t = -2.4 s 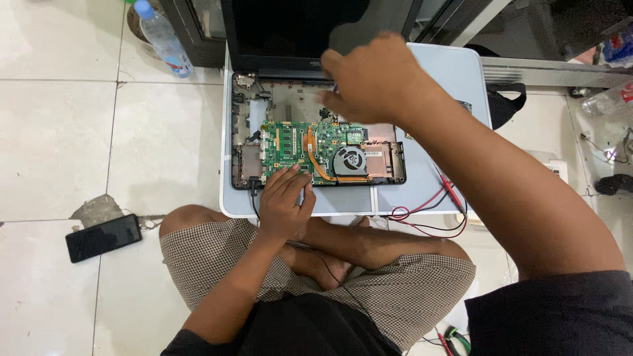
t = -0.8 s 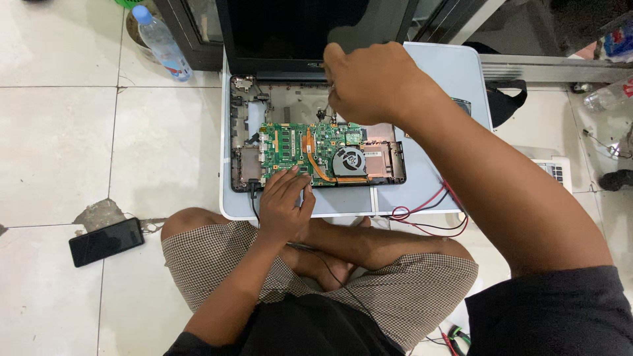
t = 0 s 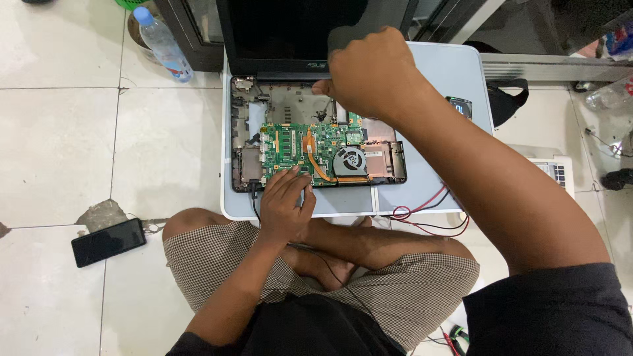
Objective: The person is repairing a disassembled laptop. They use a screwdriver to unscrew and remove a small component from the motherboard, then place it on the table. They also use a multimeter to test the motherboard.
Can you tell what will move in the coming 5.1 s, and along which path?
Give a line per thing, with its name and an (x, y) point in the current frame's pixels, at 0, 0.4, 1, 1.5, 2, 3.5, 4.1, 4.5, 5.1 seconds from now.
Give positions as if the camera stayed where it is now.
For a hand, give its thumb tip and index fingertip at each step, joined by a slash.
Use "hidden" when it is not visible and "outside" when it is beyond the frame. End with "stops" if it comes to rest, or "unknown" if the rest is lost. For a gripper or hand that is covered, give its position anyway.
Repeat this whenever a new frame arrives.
blue-handled screwdriver: (327, 103) (327, 101) (325, 104) (341, 87) (402, 148) (422, 159) (376, 183) (366, 185) (368, 180)
left hand: (307, 187)/(310, 179) (306, 186)/(310, 179) (307, 186)/(310, 178) (307, 187)/(310, 179) (329, 163)/(334, 157) (406, 82)/(401, 81) (289, 167)/(294, 170) (282, 163)/(290, 166) (278, 154)/(288, 152)
right hand: (315, 88)/(351, 75) (324, 91)/(343, 69) (320, 94)/(342, 76) (340, 86)/(354, 76) (415, 150)/(416, 146) (431, 161)/(432, 160) (396, 189)/(399, 184) (390, 190)/(393, 189) (382, 192)/(389, 183)

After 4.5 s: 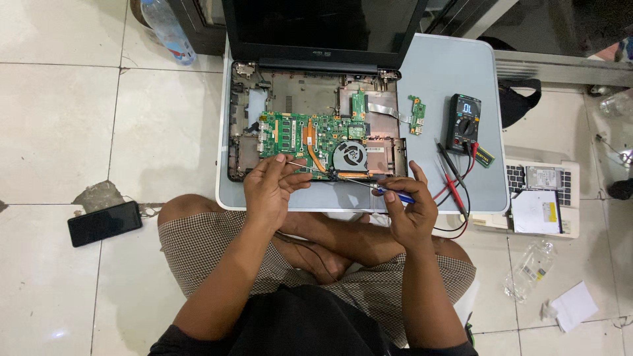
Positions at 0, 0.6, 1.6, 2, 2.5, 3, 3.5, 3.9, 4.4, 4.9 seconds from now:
blue-handled screwdriver: (364, 184) (367, 179) (380, 152) (371, 148) (355, 140) (356, 139) (353, 137) (358, 137) (427, 149) (416, 159)
left hand: (279, 156)/(287, 159) (275, 147)/(286, 145) (318, 179)/(334, 157) (315, 177)/(332, 154) (319, 177)/(336, 158) (317, 180)/(336, 158) (316, 183)/(337, 160) (320, 182)/(338, 158) (315, 158)/(317, 153) (334, 151)/(327, 150)
right hand: (389, 191)/(391, 190) (380, 192)/(388, 184) (392, 149)/(396, 147) (382, 149)/(384, 142) (368, 135)/(371, 130) (368, 131)/(371, 129) (362, 125)/(367, 123) (375, 132)/(377, 126) (448, 146)/(452, 143) (435, 155)/(437, 154)

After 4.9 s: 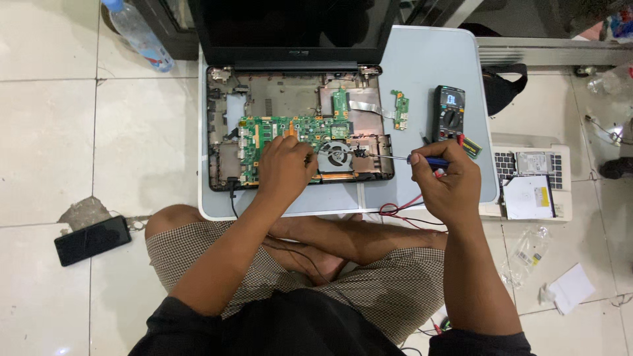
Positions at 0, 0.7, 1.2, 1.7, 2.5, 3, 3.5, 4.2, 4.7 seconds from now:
blue-handled screwdriver: (398, 158) (414, 163) (407, 171) (406, 175) (376, 170) (364, 170) (372, 173) (366, 152) (343, 144)
left hand: (317, 154)/(310, 153) (310, 156)/(306, 155) (304, 157)/(300, 151) (278, 146)/(285, 141) (279, 151)/(285, 147) (272, 150)/(278, 145) (296, 155)/(305, 155) (303, 175)/(318, 153) (299, 176)/(316, 155)
right hand: (417, 154)/(419, 153) (433, 159)/(435, 159) (425, 168)/(428, 166) (424, 172)/(426, 171) (400, 174)/(402, 173) (381, 182)/(383, 178) (396, 186)/(398, 175) (383, 152)/(385, 151) (357, 143)/(360, 138)

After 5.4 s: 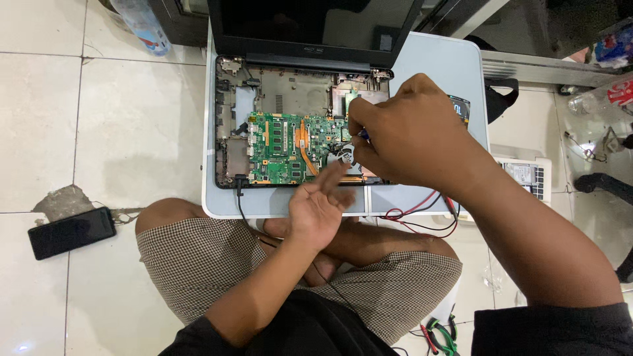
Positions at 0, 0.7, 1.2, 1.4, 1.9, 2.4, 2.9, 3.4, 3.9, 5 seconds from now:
left hand: (319, 185)/(337, 164) (314, 184)/(322, 153) (314, 184)/(323, 154) (314, 187)/(319, 155) (201, 217)/(210, 223) (180, 214)/(165, 204) (180, 212)/(165, 204) (180, 213)/(165, 204) (179, 216)/(167, 205) (182, 211)/(164, 204)
right hand: (368, 133)/(367, 130) (362, 132)/(363, 128) (355, 135)/(354, 115) (357, 124)/(369, 111) (346, 126)/(380, 109) (366, 120)/(370, 102) (340, 133)/(369, 101) (341, 122)/(375, 102) (359, 125)/(357, 105) (358, 126)/(371, 112)

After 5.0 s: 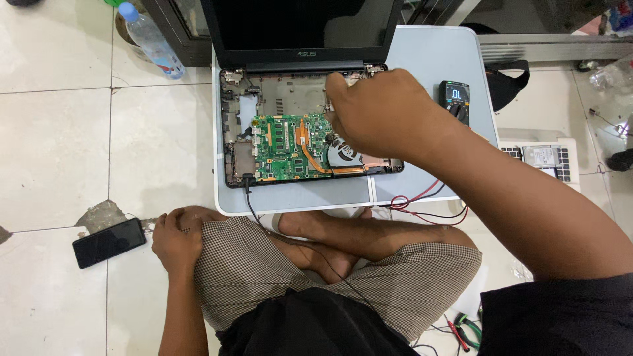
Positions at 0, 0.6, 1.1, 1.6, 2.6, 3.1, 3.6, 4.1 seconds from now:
blue-handled screwdriver: hidden hidden hidden hidden hidden (430, 93) (417, 141) (409, 132)
left hand: (196, 216)/(181, 211) (194, 217)/(183, 210) (195, 217)/(184, 211) (194, 217)/(183, 210) (193, 219)/(183, 212) (197, 216)/(182, 212) (180, 215)/(179, 212) (248, 183)/(241, 170)
right hand: (338, 115)/(350, 101) (324, 121)/(338, 93) (341, 115)/(355, 94) (330, 118)/(357, 94) (331, 116)/(358, 102) (440, 114)/(445, 98) (413, 145)/(423, 136) (363, 149)/(371, 140)

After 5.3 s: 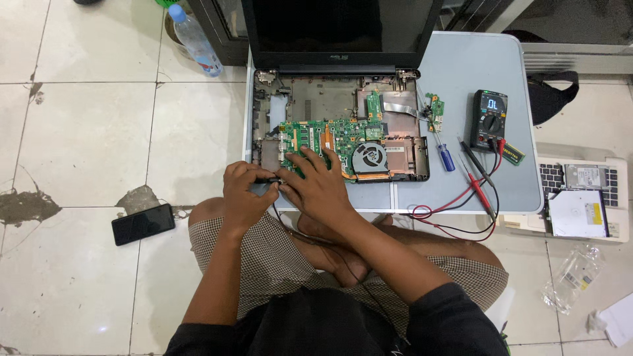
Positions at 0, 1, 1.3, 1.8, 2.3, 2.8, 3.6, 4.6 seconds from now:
black power plug with cable: (271, 180) (268, 180) (267, 181) (262, 180) (263, 184) (256, 202) (259, 226) (259, 226)
left hand: (275, 184)/(271, 178) (271, 185)/(268, 177) (270, 185)/(267, 177) (263, 189)/(264, 179) (264, 185)/(263, 180) (263, 200)/(263, 192) (250, 170)/(249, 172) (295, 164)/(287, 158)
right hand: (278, 184)/(279, 171) (275, 185)/(275, 171) (275, 185)/(275, 171) (280, 185)/(279, 172) (287, 178)/(286, 167) (326, 175)/(318, 160) (361, 163)/(365, 155) (398, 164)/(406, 158)

